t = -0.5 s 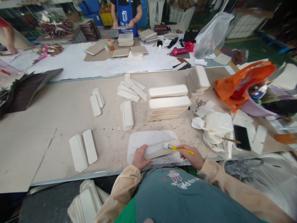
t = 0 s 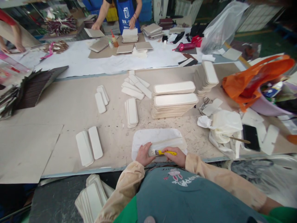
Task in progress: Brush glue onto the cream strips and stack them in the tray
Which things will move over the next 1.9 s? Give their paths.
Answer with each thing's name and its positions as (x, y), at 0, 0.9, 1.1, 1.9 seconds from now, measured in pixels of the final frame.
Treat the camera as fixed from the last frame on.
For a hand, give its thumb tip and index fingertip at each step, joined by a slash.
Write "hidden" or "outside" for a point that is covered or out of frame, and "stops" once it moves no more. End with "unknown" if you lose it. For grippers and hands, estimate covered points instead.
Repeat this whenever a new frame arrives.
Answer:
yellow-handled glue brush: (163, 153) (197, 149) (188, 148) (176, 148)
right hand: (165, 154)/(162, 154) (197, 150)/(193, 149) (190, 150)/(186, 149) (177, 150)/(174, 149)

